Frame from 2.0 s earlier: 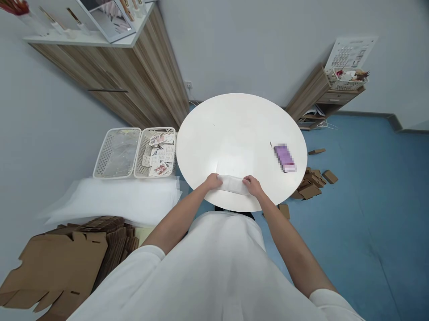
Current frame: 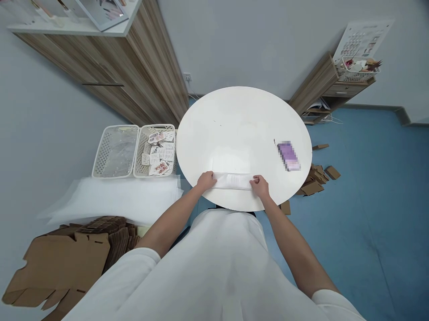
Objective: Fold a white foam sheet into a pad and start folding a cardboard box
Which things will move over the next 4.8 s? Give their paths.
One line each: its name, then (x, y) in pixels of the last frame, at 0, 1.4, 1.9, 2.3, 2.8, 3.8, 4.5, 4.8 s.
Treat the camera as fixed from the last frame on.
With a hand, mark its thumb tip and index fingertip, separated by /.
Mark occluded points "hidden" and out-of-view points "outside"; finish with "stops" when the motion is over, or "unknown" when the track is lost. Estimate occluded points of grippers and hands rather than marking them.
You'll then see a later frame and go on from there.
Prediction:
white foam sheet: (233, 181) (231, 176) (232, 175) (229, 173) stops
left hand: (215, 181)/(214, 178) (212, 176)/(213, 174) (226, 187)/(234, 179) (226, 189)/(233, 180) (230, 192)/(235, 177) (217, 179)/(216, 179) (230, 189)/(233, 184) (228, 185)/(230, 177)
right hand: (252, 181)/(254, 177) (247, 175)/(249, 170) (244, 180)/(253, 173) (243, 176)/(246, 175) (237, 174)/(236, 171) (234, 184)/(233, 173) (234, 177)/(232, 174) (234, 180)/(230, 174)

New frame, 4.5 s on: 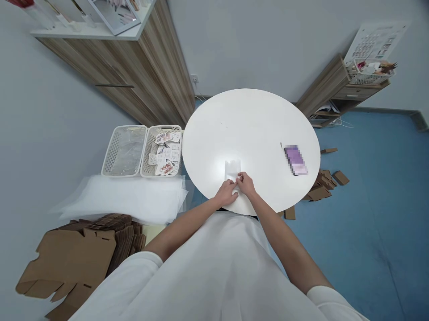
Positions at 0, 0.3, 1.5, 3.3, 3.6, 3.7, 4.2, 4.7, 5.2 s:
white foam sheet: (233, 174) (233, 174) (234, 187) (194, 154) stops
brown cardboard box blank: (70, 260) (70, 260) (70, 260) (70, 260) (70, 260) (70, 260) (70, 260) (70, 260) (59, 273)
left hand: (235, 192)/(238, 187) (232, 188)/(234, 180) (229, 199)/(234, 188) (193, 167)/(189, 157) (194, 169)/(189, 157) (194, 172)/(188, 160) (172, 217)/(171, 209) (107, 278)/(93, 278) (94, 290)/(98, 281)
right hand: (238, 180)/(237, 176) (239, 183)/(235, 176) (237, 200)/(235, 189) (196, 164)/(198, 155) (196, 165)/(202, 153) (201, 166)/(208, 154) (184, 193)/(182, 188) (104, 240)/(102, 227) (76, 246)/(80, 239)

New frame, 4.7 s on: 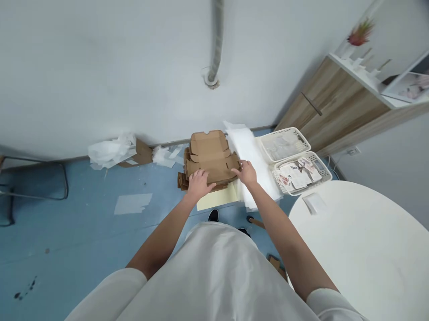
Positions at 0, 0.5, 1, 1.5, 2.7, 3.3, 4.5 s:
brown cardboard box blank: (211, 158) (210, 154) (242, 161) (375, 264) (355, 277) (345, 271) (335, 264)
left hand: (215, 184)/(211, 174) (207, 180)/(209, 177) (228, 182)/(218, 166) (311, 236)/(294, 217) (326, 261)/(330, 243) (316, 264)/(332, 266) (305, 248)/(309, 232)
right hand: (235, 170)/(240, 163) (236, 159)/(237, 158) (273, 172)/(279, 172) (382, 301)/(382, 307) (364, 318)/(372, 320) (363, 300)/(360, 284) (326, 293)/(350, 279)

